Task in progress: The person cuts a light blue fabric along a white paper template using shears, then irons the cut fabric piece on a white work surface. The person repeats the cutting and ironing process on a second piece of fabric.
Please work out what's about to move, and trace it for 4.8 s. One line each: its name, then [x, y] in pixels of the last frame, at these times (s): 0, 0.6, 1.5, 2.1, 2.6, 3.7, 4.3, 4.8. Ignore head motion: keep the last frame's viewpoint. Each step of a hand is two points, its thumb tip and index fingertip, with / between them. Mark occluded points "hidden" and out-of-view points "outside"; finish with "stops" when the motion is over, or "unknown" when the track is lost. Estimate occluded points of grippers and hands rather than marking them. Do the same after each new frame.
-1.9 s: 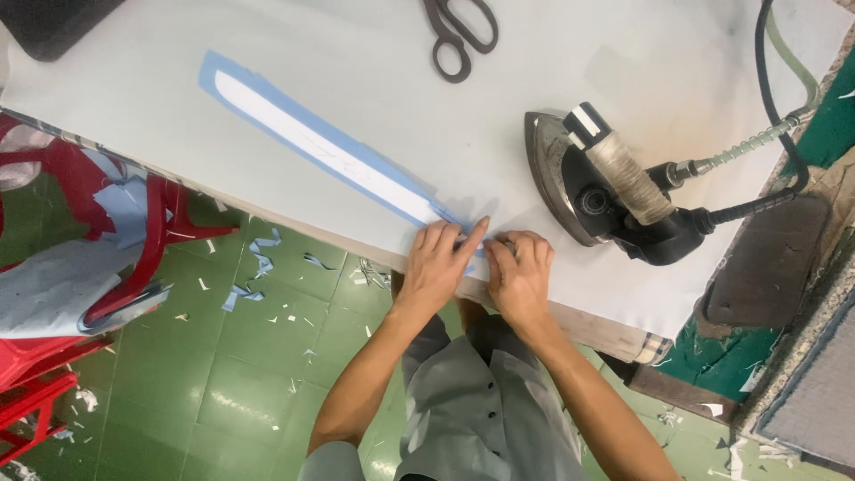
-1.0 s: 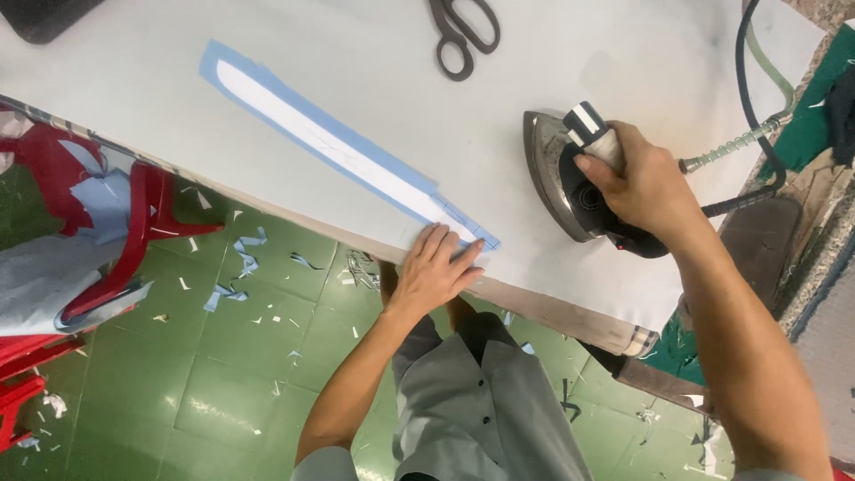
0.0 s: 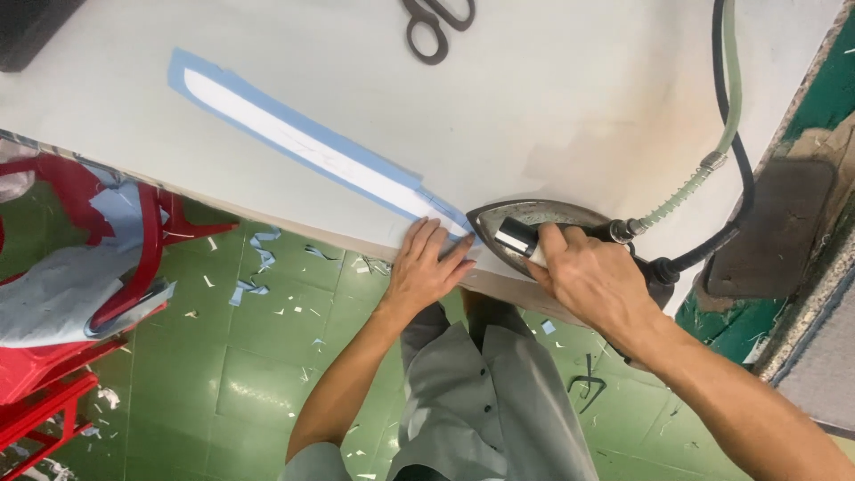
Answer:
steam iron: [561, 247] [560, 245] [542, 227] [546, 228] [545, 228] [503, 206] [480, 197] [479, 197]
left hand: [475, 258]/[471, 238] [455, 233]/[456, 206] [368, 204]/[345, 164] [406, 219]/[396, 207] [426, 179]/[433, 166] [412, 240]/[410, 198] [406, 243]/[402, 201] [323, 192]/[298, 148]
right hand: [535, 266]/[552, 240] [532, 261]/[550, 228] [509, 252]/[532, 222] [516, 251]/[534, 221] [504, 254]/[516, 208] [474, 228]/[492, 195] [440, 216]/[471, 186] [443, 214]/[474, 185]

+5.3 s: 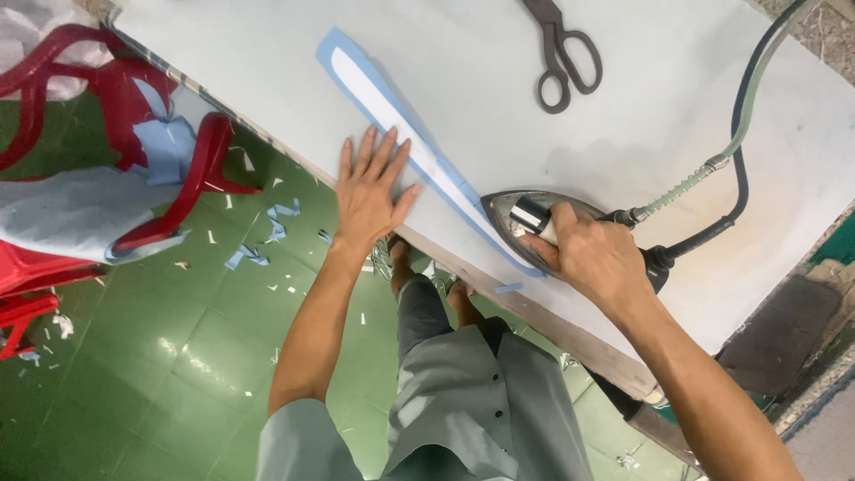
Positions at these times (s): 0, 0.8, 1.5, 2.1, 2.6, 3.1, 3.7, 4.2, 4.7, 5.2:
steam iron: [568, 237] [570, 237] [570, 235] [569, 232] [561, 217] [531, 196] [509, 178] [509, 177] [509, 176] [501, 155]
left hand: [421, 184]/[410, 141] [412, 185]/[398, 139] [445, 177]/[440, 162] [474, 174]/[468, 158] [462, 212]/[465, 167] [438, 211]/[445, 170] [421, 197]/[418, 156] [389, 159]/[377, 113] [411, 157]/[414, 131] [414, 178]/[415, 134]
right hand: [533, 243]/[563, 225] [529, 247]/[552, 220] [542, 249]/[544, 209] [534, 242]/[547, 203] [533, 215]/[553, 186] [493, 202]/[521, 183] [471, 180]/[501, 164] [471, 180]/[501, 166] [469, 183]/[500, 164] [461, 157]/[498, 139]

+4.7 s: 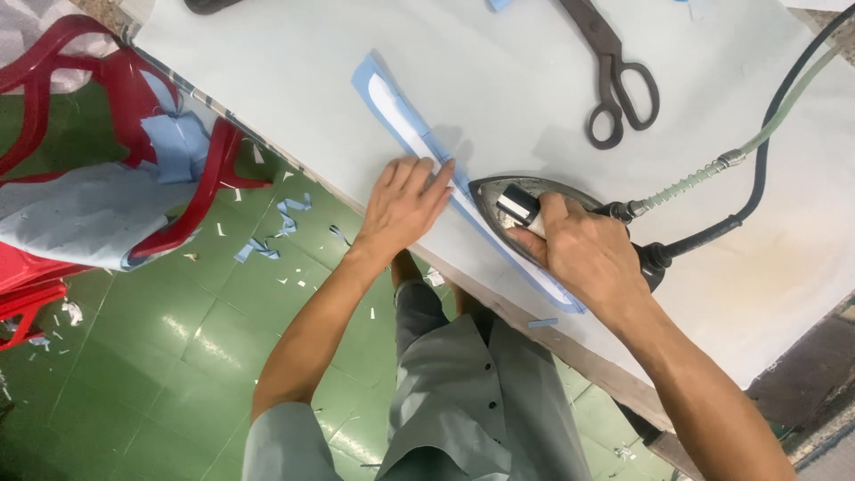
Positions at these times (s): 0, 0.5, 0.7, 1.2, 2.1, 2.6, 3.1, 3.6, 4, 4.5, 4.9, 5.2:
steam iron: [561, 228] [554, 206] [535, 197] [536, 201] [533, 207] [534, 199] [520, 169] [507, 167] [508, 163] [488, 142] [488, 141] [487, 132]
left hand: [450, 191]/[454, 166] [453, 215]/[456, 168] [446, 218]/[446, 175] [407, 165]/[399, 125] [383, 155]/[367, 116] [447, 172]/[447, 122] [430, 195]/[431, 146] [409, 165]/[407, 136] [417, 159]/[417, 133] [413, 165]/[409, 136] [403, 127]/[405, 100] [402, 143]/[401, 112]
right hand: [518, 234]/[550, 212] [511, 205]/[550, 186] [496, 198]/[530, 184] [498, 205]/[526, 187] [572, 266]/[560, 227] [500, 213]/[515, 168] [483, 168]/[516, 140] [470, 172]/[503, 159] [469, 169]/[500, 154] [448, 144]/[484, 131] [450, 146]/[483, 131] [452, 134]/[490, 121]

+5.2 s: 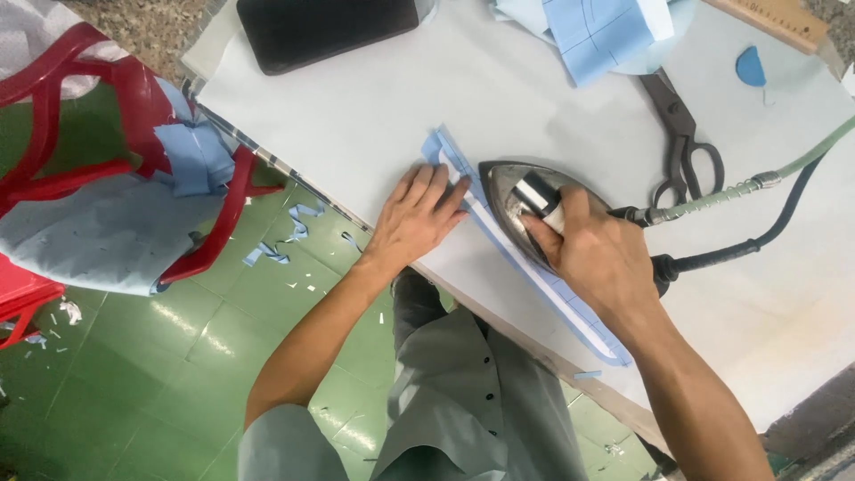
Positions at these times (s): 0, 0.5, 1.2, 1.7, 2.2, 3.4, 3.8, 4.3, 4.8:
steam iron: [566, 222] [556, 203] [560, 203] [546, 181] [542, 177] [534, 161] [525, 154] [511, 161] [514, 174]
light blue fabric strip with white template: [513, 253] [515, 252] [516, 253] [515, 255] [516, 253] [516, 251] [512, 248] [532, 271] [532, 271]
left hand: [468, 213]/[468, 182] [467, 211]/[464, 183] [454, 175]/[462, 141] [447, 197]/[452, 152] [431, 155]/[444, 143] [419, 152]/[416, 148] [423, 148]/[415, 141] [521, 232]/[493, 236] [480, 233]/[464, 204]
right hand: [533, 222]/[568, 207] [518, 202]/[554, 183] [517, 208]/[548, 188] [507, 186]/[539, 155] [503, 179]/[538, 152] [501, 173]/[534, 148] [494, 167]/[525, 143] [465, 185]/[493, 155] [456, 174]/[487, 151]

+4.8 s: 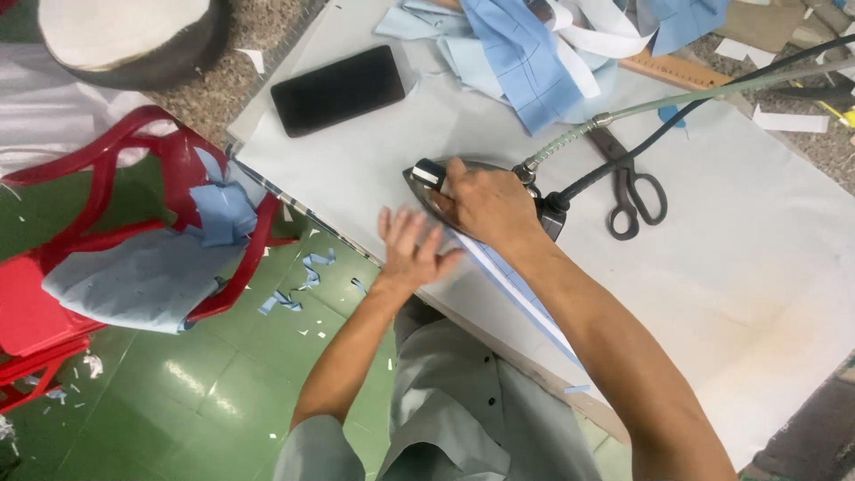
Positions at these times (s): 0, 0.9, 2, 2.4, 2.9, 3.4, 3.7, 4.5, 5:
steam iron: [481, 200] [483, 201] [480, 200] [474, 198] [474, 201] [476, 194] [478, 194] [612, 321] [567, 281]
black rectangular block: [338, 90] [434, 93] [423, 92] [333, 132] [348, 183] [323, 143] [338, 136] [474, 223] [420, 174]
left hand: [460, 252]/[442, 225] [433, 128]/[460, 94] [425, 129]/[443, 86] [357, 154]/[334, 116] [373, 200]/[336, 174] [349, 162]/[313, 133] [363, 155]/[331, 119] [455, 248]/[501, 227] [405, 199]/[446, 160]
right hand: [435, 202]/[460, 183] [425, 201]/[454, 184] [424, 196]/[451, 178] [430, 200]/[448, 175] [430, 200]/[464, 184] [436, 196]/[471, 177] [431, 194]/[465, 180] [576, 327]/[600, 305] [520, 276]/[559, 275]

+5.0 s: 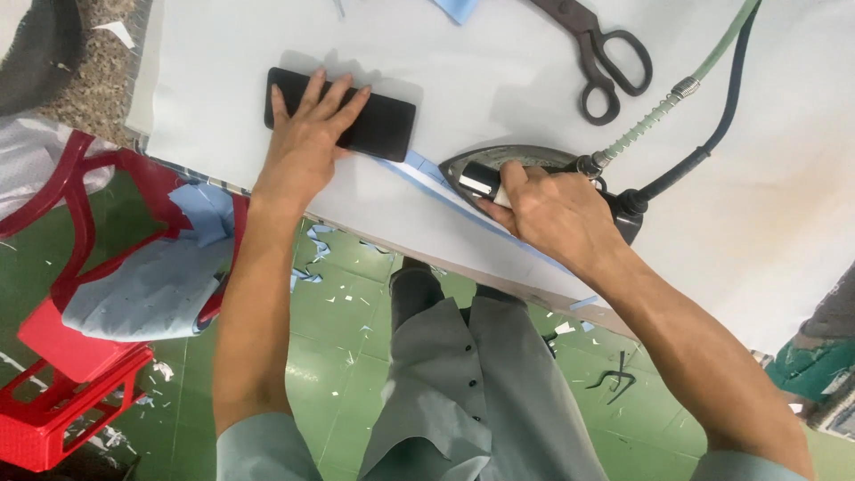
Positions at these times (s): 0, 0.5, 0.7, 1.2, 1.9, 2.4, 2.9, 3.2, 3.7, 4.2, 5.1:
steam iron: [537, 194] [537, 198] [596, 214] [676, 285] [664, 317] [839, 331] [755, 285] [737, 236] [730, 233] [675, 233] [517, 181]
light blue fabric strip with white template: [438, 187] [438, 187] [438, 187] [438, 187] [438, 187] [438, 187] [438, 187] [467, 209] [470, 211] [477, 207] [486, 206]
black rectangular block: [341, 115] [363, 129] [402, 150] [498, 191] [503, 199] [627, 271] [734, 121] stops
left hand: [337, 149]/[365, 88] [361, 160]/[389, 103] [407, 181]/[433, 128] [496, 220]/[532, 176] [497, 230]/[536, 189] [613, 296]/[666, 272] [645, 238]/[652, 225] [618, 312]/[621, 293] [622, 313]/[623, 293] [505, 242]/[501, 223] [433, 194]/[421, 172]
right hand: [482, 202]/[527, 190] [478, 213]/[519, 195] [543, 241]/[567, 210] [623, 292]/[653, 270] [610, 327]/[640, 311] [819, 324]/outside [719, 278]/[750, 248] [701, 259]/[750, 212] [709, 277]/[764, 234] [644, 226]/[669, 180] [479, 186]/[503, 149]

